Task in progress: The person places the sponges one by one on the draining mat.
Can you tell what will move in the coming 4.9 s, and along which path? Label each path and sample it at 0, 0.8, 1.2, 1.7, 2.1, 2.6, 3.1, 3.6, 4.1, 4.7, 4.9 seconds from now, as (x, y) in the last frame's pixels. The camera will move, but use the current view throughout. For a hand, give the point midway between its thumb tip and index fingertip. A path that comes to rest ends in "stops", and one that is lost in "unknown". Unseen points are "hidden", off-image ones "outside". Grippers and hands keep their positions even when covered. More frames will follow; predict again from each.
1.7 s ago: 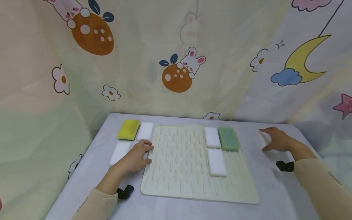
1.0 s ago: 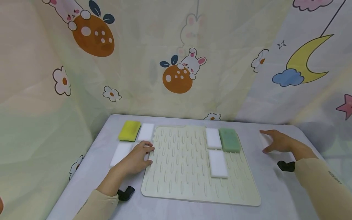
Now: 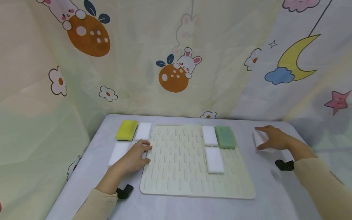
white sponge: (262, 139) (256, 145) (250, 149) (243, 154) (236, 157) (233, 159) stops
right hand: (258, 139) (250, 145) (245, 150) (238, 155) (232, 158) (228, 159) (226, 160) (226, 161) (229, 157) (240, 145) (243, 145)

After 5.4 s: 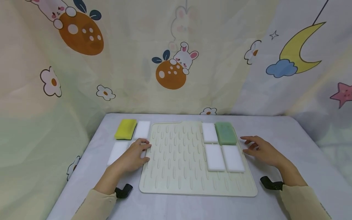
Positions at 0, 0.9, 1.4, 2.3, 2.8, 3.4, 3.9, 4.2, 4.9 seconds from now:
white sponge: (135, 149) (135, 149) (135, 149) (138, 153) (138, 153) (146, 147) (161, 142) (169, 139) (183, 135)
left hand: (151, 153) (149, 151) (144, 155) (146, 156) (145, 155) (153, 149) (168, 142) (176, 139) (190, 134)

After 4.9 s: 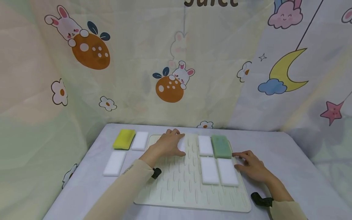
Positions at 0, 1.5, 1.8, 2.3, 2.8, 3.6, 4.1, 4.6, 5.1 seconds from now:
white sponge: (179, 145) (191, 146) stops
left hand: (186, 145) (196, 146) (196, 146) (196, 146) (191, 145) (163, 142) (150, 140) unknown

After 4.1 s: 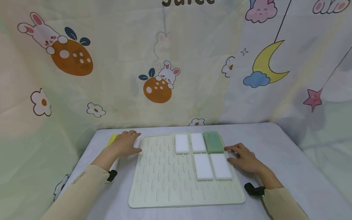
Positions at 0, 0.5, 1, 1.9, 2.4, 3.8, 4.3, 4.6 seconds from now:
white sponge: (134, 142) (134, 142) (134, 143) (134, 142) (141, 144) (168, 162) (175, 164) (180, 165)

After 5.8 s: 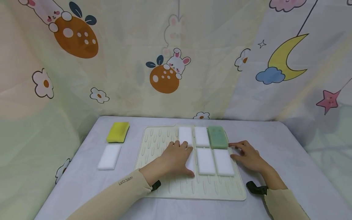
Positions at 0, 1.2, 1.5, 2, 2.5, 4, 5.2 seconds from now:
left hand: (194, 163) (189, 157) (178, 148) (155, 137) (137, 132) (127, 133) (128, 130)

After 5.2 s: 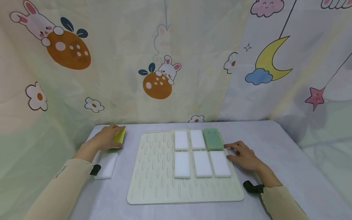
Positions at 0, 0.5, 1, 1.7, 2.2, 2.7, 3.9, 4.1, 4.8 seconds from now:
yellow sponge: (116, 137) (126, 136) (136, 136) (148, 139) (157, 140) (161, 141) stops
left hand: (124, 137) (133, 135) (144, 136) (157, 138) (165, 140) (170, 141) (171, 142) (169, 142) (148, 147)

